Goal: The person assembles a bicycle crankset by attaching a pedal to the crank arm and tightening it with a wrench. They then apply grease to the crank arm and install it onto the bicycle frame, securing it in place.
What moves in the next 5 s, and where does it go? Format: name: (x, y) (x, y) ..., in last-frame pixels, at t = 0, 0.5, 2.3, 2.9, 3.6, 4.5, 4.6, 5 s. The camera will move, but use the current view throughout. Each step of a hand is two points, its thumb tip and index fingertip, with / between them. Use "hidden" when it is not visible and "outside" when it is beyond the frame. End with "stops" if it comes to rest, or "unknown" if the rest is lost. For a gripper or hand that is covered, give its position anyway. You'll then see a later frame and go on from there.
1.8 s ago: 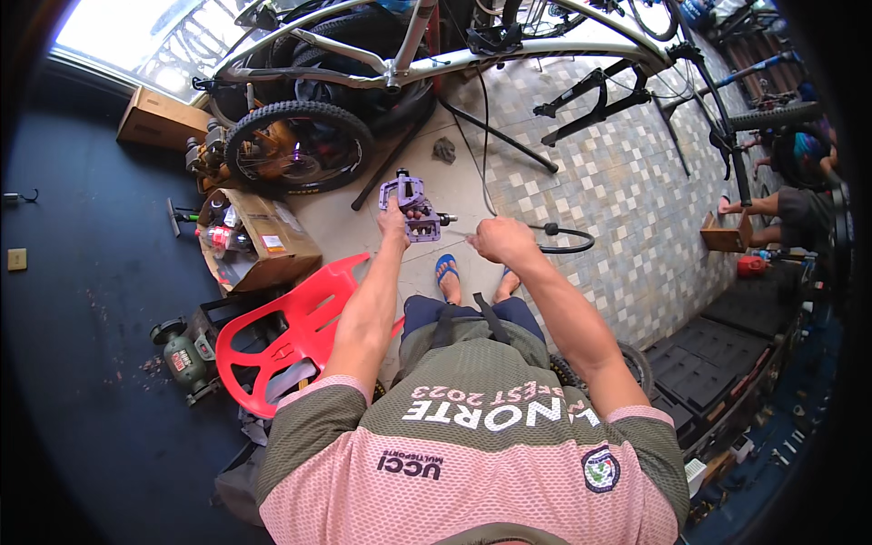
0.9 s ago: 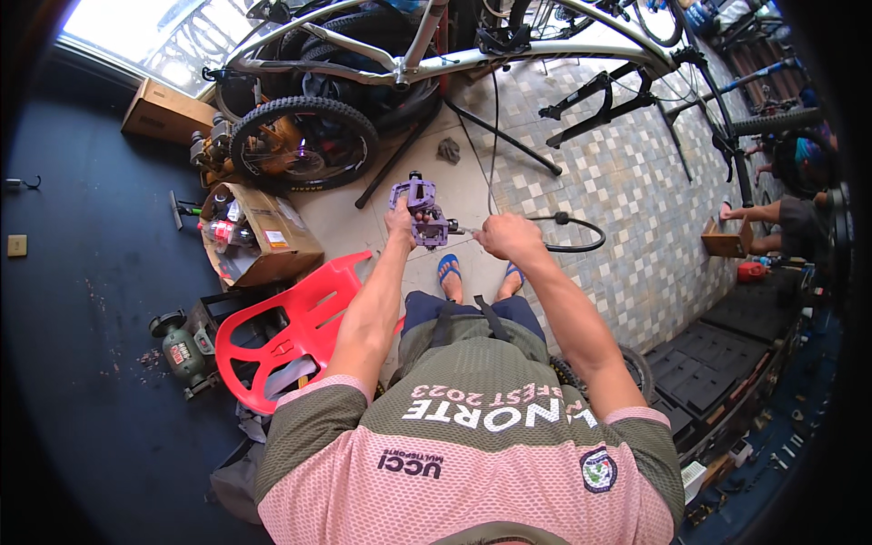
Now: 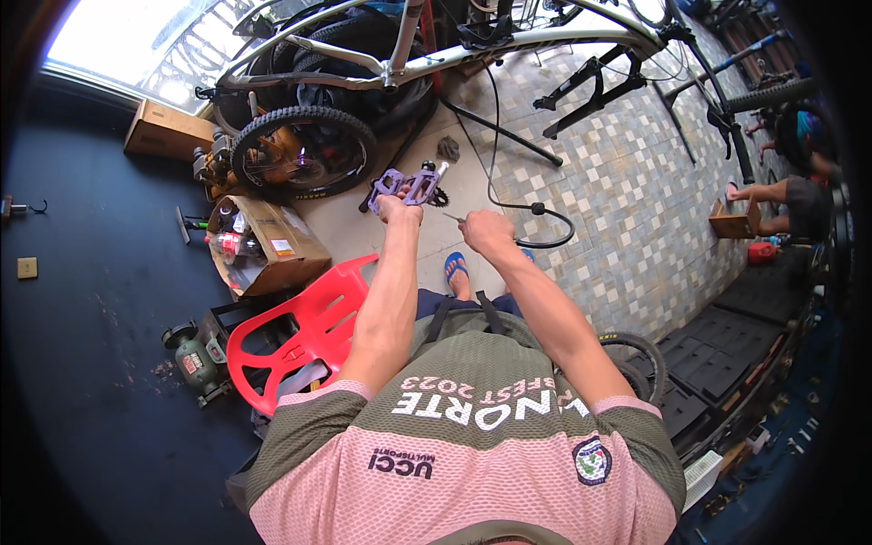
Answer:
black crank with chainring and purple pedal: (424, 187) (415, 181) (401, 221) (433, 223) (447, 185) (426, 163) (419, 168) (401, 193)
plain crank arm with purple pedal: (386, 188) (377, 174) (367, 182) (410, 190) (360, 170) hidden hidden hidden
metal air blow gun on a black hose: (462, 221) (455, 205) (477, 219) (473, 246) (480, 206) (455, 192) (451, 191) (480, 180)
left hand: (384, 193)/(390, 183) (372, 181)/(380, 172) (355, 184)/(365, 190) (395, 191)/(405, 203) (351, 185)/(358, 181) (434, 196)/(447, 201) (437, 195)/(448, 198) (426, 205)/(425, 216)
right hand: (459, 226)/(474, 230) (455, 211)/(466, 219) (478, 217)/(489, 225) (442, 203)/(451, 223) (466, 220)/(462, 190) (438, 213)/(432, 196) (433, 214)/(432, 194) (484, 182)/(499, 186)

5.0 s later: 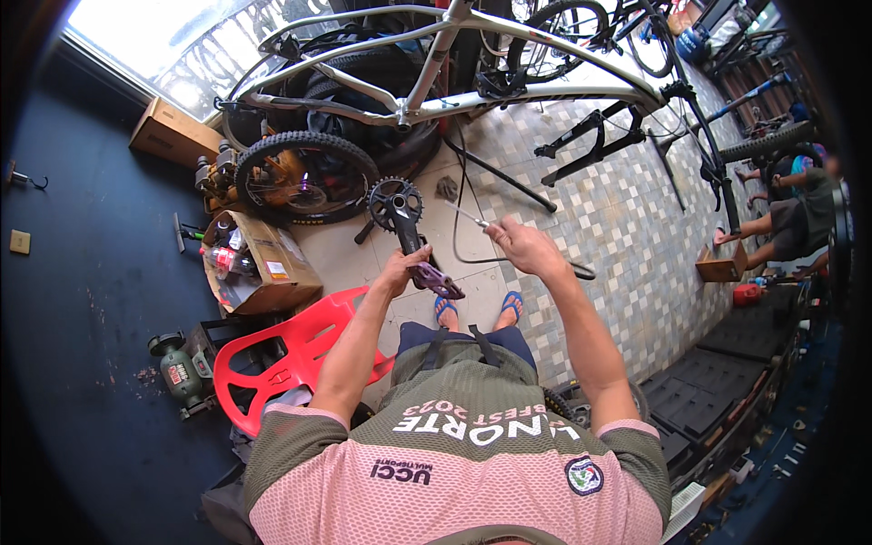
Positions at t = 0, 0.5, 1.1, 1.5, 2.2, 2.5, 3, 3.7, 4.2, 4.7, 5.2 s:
black crank with chainring and purple pedal: (406, 232) (408, 240) (435, 240) (431, 240) (420, 235) (426, 229) (437, 234) (425, 233) (425, 235) (433, 237) (435, 246)
metal air blow gun on a black hose: (485, 226) (445, 246) (446, 231) (452, 222) (472, 231) (476, 223) (477, 200) (482, 229) (469, 248) (449, 231) (485, 218)
left hand: (430, 246)/(427, 256) (429, 262)/(423, 268) (450, 272)/(439, 275) (445, 272)/(436, 275) (441, 263)/(431, 268) (444, 262)/(435, 265) (449, 271)/(437, 275) (408, 262)/(400, 253) (407, 266)/(399, 257) (416, 266)/(412, 258) (406, 272)/(404, 262)
right hand: (490, 229)/(502, 233) (444, 251)/(462, 250) (450, 229)/(467, 228) (462, 226)/(472, 224) (472, 239)/(488, 237) (474, 232)/(489, 232) (481, 205)/(496, 206) (478, 236)/(491, 234) (469, 254)/(484, 253) (454, 239)/(459, 241) (489, 220)/(501, 220)

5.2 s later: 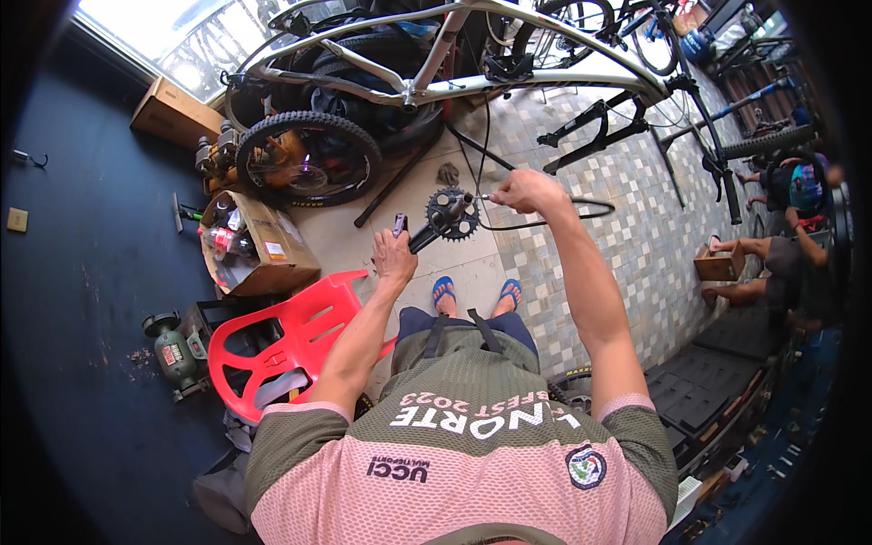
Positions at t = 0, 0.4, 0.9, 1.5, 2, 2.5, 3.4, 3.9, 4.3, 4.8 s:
black crank with chainring and purple pedal: (437, 226) (435, 222) (431, 216) (430, 212) (433, 214) (434, 209) (425, 206) (407, 211) (394, 215) (393, 214)
metal air blow gun on a black hose: (489, 198) (497, 195) (493, 218) (485, 179) (463, 220) (443, 242) (458, 240) (464, 257) (472, 242) (485, 243)
left hand: (407, 252)/(405, 242) (406, 249)/(403, 241) (403, 243)/(401, 236) (402, 241)/(400, 234) (408, 242)/(404, 233) (413, 241)/(406, 233) (414, 247)/(404, 233) (417, 231)/(419, 229) (414, 228)/(412, 225) (415, 222)/(415, 219)
right hand: (493, 198)/(504, 200) (497, 195)/(509, 195) (494, 218)/(510, 219) (483, 188)/(504, 185) (461, 223)/(479, 222) (448, 239)/(463, 238) (456, 242)/(476, 242) (463, 259)/(480, 261) (466, 249)/(483, 250) (484, 252)/(500, 255)

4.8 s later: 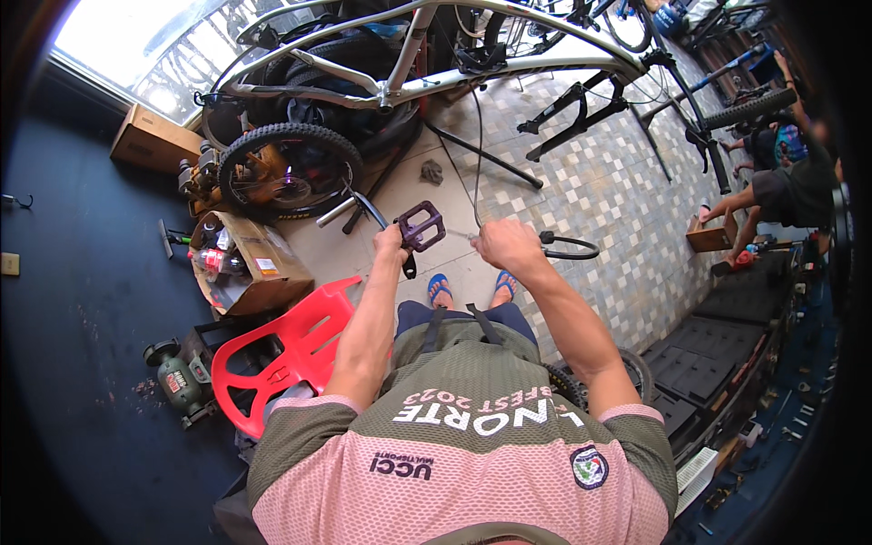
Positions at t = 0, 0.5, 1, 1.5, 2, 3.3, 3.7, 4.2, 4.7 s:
black crank with chainring and purple pedal: (377, 218) (378, 218) (379, 216) (409, 216) (420, 211) (425, 203) (425, 204) (411, 208) (409, 240)
plain crank arm with purple pedal: (409, 266) (419, 264) (411, 265) (425, 249) (430, 248) (437, 238) (438, 239) (424, 238) hidden
metal air blow gun on a black hose: (473, 237) (457, 241) (451, 259) (447, 211) (475, 202) (475, 204) (477, 208) (517, 213) (590, 331)
left hand: (401, 223)/(400, 221) (401, 226)/(403, 223) (403, 223)/(407, 221) (419, 250)/(418, 247) (418, 259)/(425, 254) (424, 245)/(433, 243) (425, 247)/(433, 245) (415, 246)/(421, 244) (407, 271)/(409, 272)
right hand: (473, 246)/(489, 247) (454, 250)/(471, 251) (454, 260)/(468, 262) (445, 214)/(462, 216) (470, 208)/(490, 206) (477, 207)/(487, 209) (474, 209)/(488, 210) (506, 224)/(512, 228) (575, 334)/(580, 331)

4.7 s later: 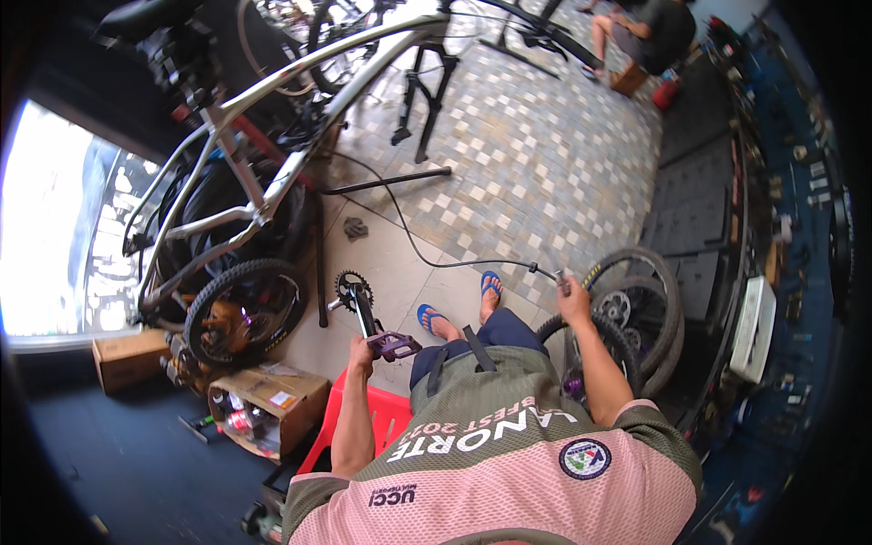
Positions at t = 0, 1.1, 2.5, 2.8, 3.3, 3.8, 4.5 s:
black crank with chainring and purple pedal: (364, 311) (544, 265) (578, 332) (607, 371) (624, 398) (676, 461) (663, 470)
plain crank arm with purple pedal: hidden hidden (550, 331) (576, 368) (593, 440) (641, 461) (661, 481)
metal air blow gun on a black hose: (563, 283) (691, 392) (700, 391) stops
left hand: (380, 337)/(383, 335) (526, 300)/(522, 296) (538, 359)/(534, 345) (564, 395)/(564, 376) (596, 428)/(593, 427) (649, 492)/(655, 484) (636, 499)/(649, 488)
right hand: (558, 286)/(561, 280) (686, 386)/(687, 385) (573, 384)/(573, 367) (594, 390)/(586, 386) (692, 431)/(697, 428) (649, 459)/(635, 450) (687, 459)/(678, 453)

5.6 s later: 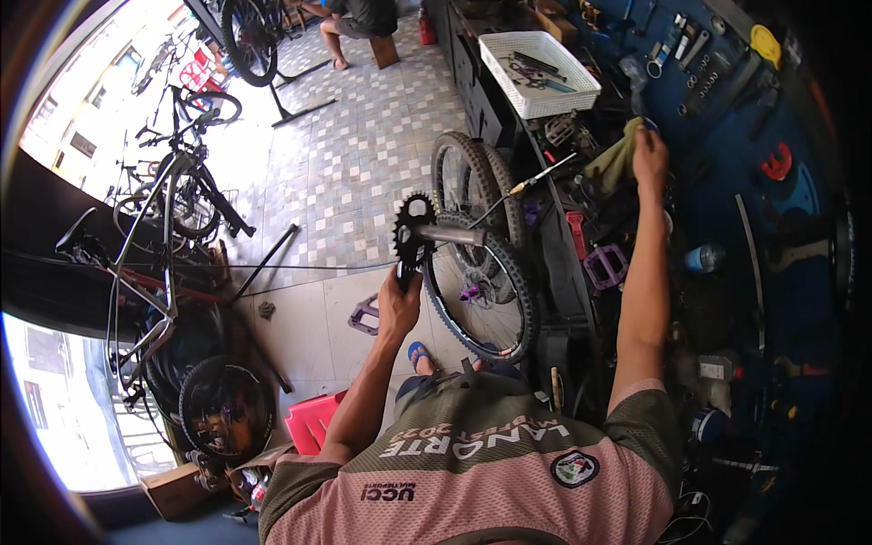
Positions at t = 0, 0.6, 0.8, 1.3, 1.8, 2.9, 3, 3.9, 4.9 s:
black crank with chainring and purple pedal: (410, 248) (389, 244) (376, 248) (385, 228) (408, 211) (451, 286) (452, 288) (421, 310) (453, 345)
dirty olive-green rag: (614, 159) (426, 269) (408, 279) (425, 297) (432, 281) (588, 217) stops
blue and white open grease tub: (649, 128) (649, 128) (649, 128) (649, 128) (649, 128) (649, 128) (649, 128) (652, 137) (635, 392)
left hand: (415, 277)/(406, 278) (385, 254)/(375, 251) (359, 255)/(353, 249) (364, 234)/(360, 231) (381, 214)/(378, 211) (455, 318)/(446, 323) (457, 326)/(447, 331) (431, 338)/(422, 348) (438, 372)/(429, 365)
right hand: (629, 125)/(626, 132) (406, 243)/(430, 221) (385, 261)/(384, 251) (404, 275)/(414, 281) (437, 246)/(433, 251) (636, 214)/(662, 195) (636, 199)/(667, 177) (638, 140)/(682, 118) (618, 386)/(664, 400)

